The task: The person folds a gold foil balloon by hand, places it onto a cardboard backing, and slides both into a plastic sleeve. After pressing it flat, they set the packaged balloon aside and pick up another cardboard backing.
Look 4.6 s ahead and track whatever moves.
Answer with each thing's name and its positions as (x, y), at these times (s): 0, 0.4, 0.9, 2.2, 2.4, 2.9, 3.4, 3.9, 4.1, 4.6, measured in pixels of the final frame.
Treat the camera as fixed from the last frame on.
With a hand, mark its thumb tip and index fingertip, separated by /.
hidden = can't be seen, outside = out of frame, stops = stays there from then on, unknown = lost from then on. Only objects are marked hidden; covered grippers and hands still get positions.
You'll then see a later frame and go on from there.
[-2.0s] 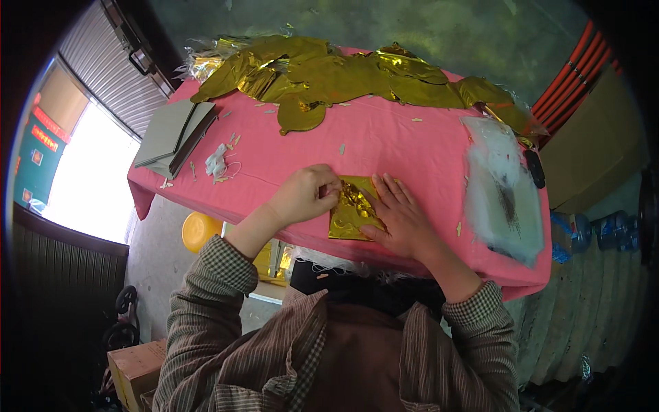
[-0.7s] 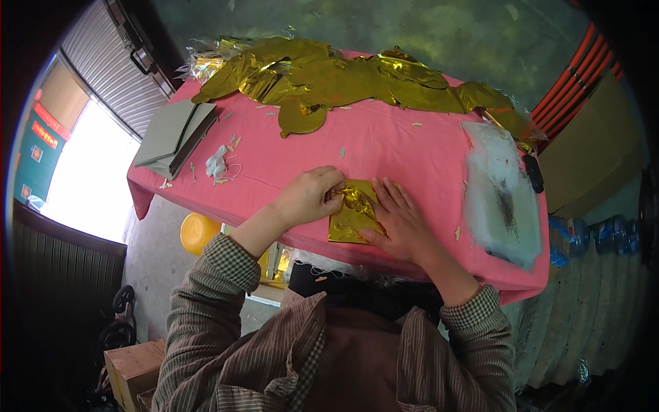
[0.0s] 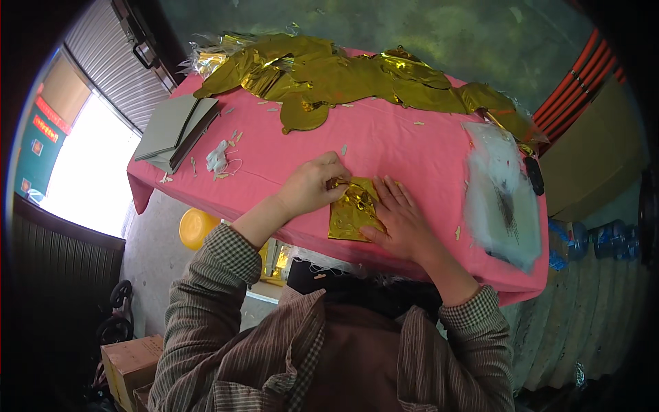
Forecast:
left hand: (342, 191)/(346, 179) (343, 187)/(340, 182) (342, 191)/(342, 185) (338, 195)/(344, 188) (334, 203)/(343, 196) (332, 225)/(339, 208) (338, 215)/(341, 199) (349, 225)/(350, 197) (343, 233)/(354, 199) (342, 238)/(356, 204)

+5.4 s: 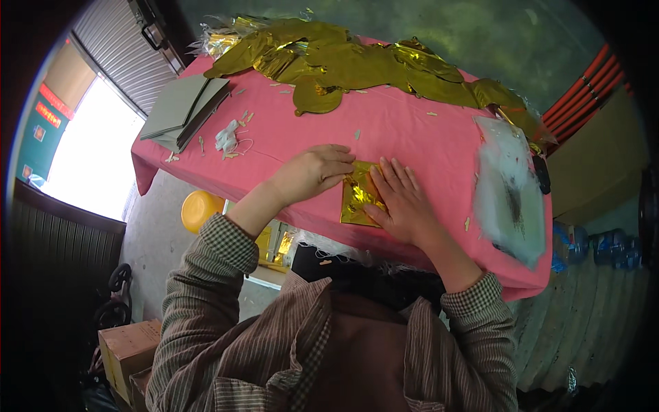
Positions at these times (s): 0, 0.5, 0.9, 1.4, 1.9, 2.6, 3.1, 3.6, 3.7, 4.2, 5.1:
folded gold foil balloon: (369, 195) (368, 195) (368, 195) (369, 204) (377, 185) (389, 141) (402, 146) stops
left hand: (341, 176)/(352, 165) (338, 188)/(353, 178) (333, 208)/(352, 179) (341, 217)/(356, 194) (338, 191)/(350, 181) (370, 167)/(378, 171) (243, 122)/(242, 115) (206, 93)/(196, 80) (211, 91)/(200, 79) (215, 88)/(205, 77) (179, 77)/(179, 69)
right hand: (367, 206)/(378, 167) (366, 207)/(376, 168) (363, 211)/(374, 167) (366, 224)/(374, 177) (447, 168)/(421, 147) (399, 164)/(395, 154) (412, 165)/(411, 157) stops

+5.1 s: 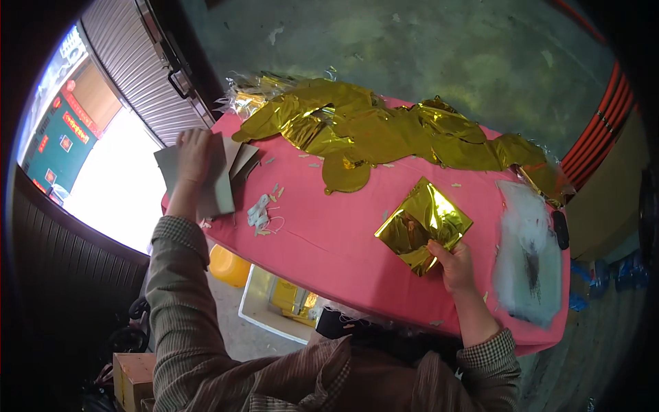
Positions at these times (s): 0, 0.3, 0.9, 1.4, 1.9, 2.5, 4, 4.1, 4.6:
folded gold foil balloon: (423, 225) (431, 222) (439, 217) (429, 223) (419, 230) (416, 230) (427, 223) (429, 222) (438, 217)
gray cardboard backing: (198, 177) (207, 161) (366, 248) (358, 243) (362, 241) (365, 238) (374, 247) stops
small white string bundle: hidden hidden hidden hidden hidden hidden (331, 195) (356, 215) (384, 245)
left hand: (209, 141)/(208, 133) (217, 103)/(214, 105) (370, 200)/(367, 189) (333, 224)/(324, 212) (336, 221)/(329, 215) (343, 218)/(342, 204) (339, 186)/(336, 186) (361, 205)/(358, 202) (380, 246)/(382, 237)
right hand: (430, 244)/(430, 235) (438, 240)/(436, 232) (445, 235)/(443, 227) (435, 240)/(433, 231) (427, 246)/(423, 237) (424, 248)/(422, 239) (433, 241)/(432, 234) (437, 240)/(435, 231) (446, 233)/(445, 224)

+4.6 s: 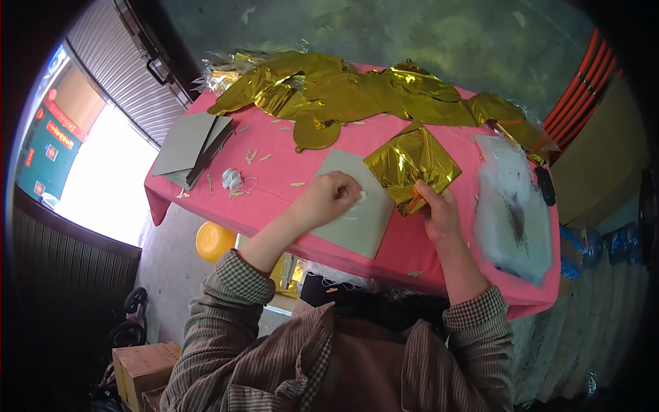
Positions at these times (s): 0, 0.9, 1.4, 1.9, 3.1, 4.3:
folded gold foil balloon: (412, 168) (408, 170) (381, 199) (383, 206) stops
gray cardboard backing: (352, 204) (353, 204) (374, 207) stops
left hand: (354, 199)/(356, 190) (338, 222)/(335, 190) (364, 237)/(350, 201) (369, 227)/(369, 193) (395, 240)/(401, 205) (365, 200)/(367, 176)
right hand: (422, 183)/(420, 175) (419, 182)/(417, 174) (400, 203)/(399, 200) (398, 209)/(397, 205) (395, 219)/(407, 184) (381, 223)/(396, 184)

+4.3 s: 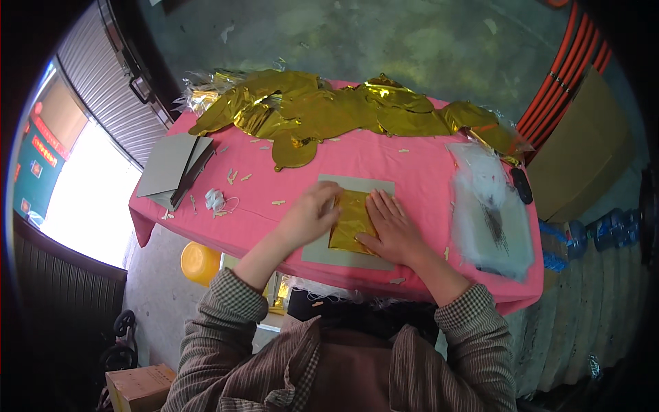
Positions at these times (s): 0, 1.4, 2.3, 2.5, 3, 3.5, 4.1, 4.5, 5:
folded gold foil balloon: (359, 220) (389, 217) stops
clear plastic sleeve: hidden hidden (491, 217) (486, 208) (480, 221) (302, 199) (285, 205) (293, 196) (280, 201)
left hand: (343, 215)/(343, 192) (376, 170)/(358, 171) (466, 238)/(468, 235) (466, 236)/(463, 234) (425, 215)/(422, 205) (274, 198)/(276, 188) (329, 221)/(337, 199) (326, 219)/(331, 195) (345, 180)/(344, 176)
right hand: (360, 236)/(372, 197) (377, 235)/(389, 198) (400, 222)/(401, 197) (397, 222)/(399, 196) (381, 230)/(380, 196) (387, 228)/(402, 192) unknown

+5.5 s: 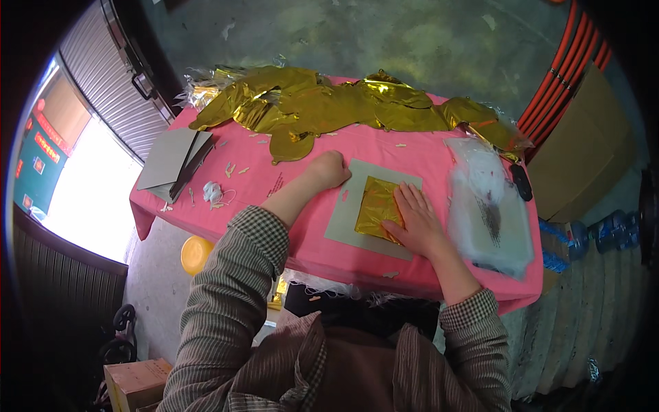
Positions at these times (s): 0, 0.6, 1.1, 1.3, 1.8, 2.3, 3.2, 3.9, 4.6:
gray cardboard backing: (373, 208) (375, 210) (374, 206) (371, 208) (361, 214) stops
clear plastic sleeve: (280, 185) (280, 185) (280, 185) (280, 185) (280, 185) (280, 185) (269, 198) (271, 200) (287, 204)
left hand: (345, 175)/(339, 173) (343, 161)/(339, 162) (360, 174)/(351, 172) (355, 182)/(345, 182) (316, 199)/(307, 188) (317, 197)/(310, 191) (322, 195)/(320, 189) (316, 220)/(313, 214) (341, 220)/(334, 216)

